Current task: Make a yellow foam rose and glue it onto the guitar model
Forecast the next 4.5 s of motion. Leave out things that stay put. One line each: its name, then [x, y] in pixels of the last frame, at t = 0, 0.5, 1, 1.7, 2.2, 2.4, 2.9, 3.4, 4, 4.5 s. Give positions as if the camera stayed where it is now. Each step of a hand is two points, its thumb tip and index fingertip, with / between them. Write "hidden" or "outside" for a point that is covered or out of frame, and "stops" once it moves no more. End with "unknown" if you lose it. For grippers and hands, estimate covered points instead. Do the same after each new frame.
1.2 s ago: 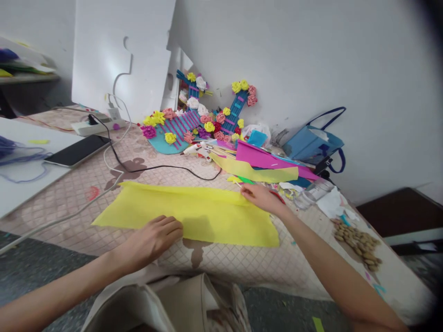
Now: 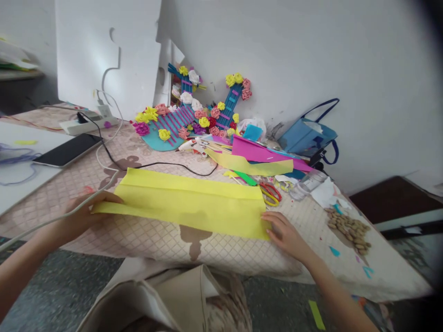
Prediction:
large yellow foam sheet: [187, 203] [189, 195] [187, 195] [187, 193] [185, 194] stops
red and yellow handled scissors: [269, 193] [269, 193] [269, 193] [268, 193] [291, 202] [296, 211] [300, 224] [300, 229] [296, 228] [299, 231]
right hand: [270, 231]/[261, 220] [269, 224]/[266, 211] [274, 208]/[274, 200] [262, 193]/[268, 189] [287, 204]/[291, 201] [287, 216]/[287, 202] [294, 234]/[291, 214] [297, 238]/[291, 220] [291, 236]/[286, 221] [293, 237]/[288, 223]

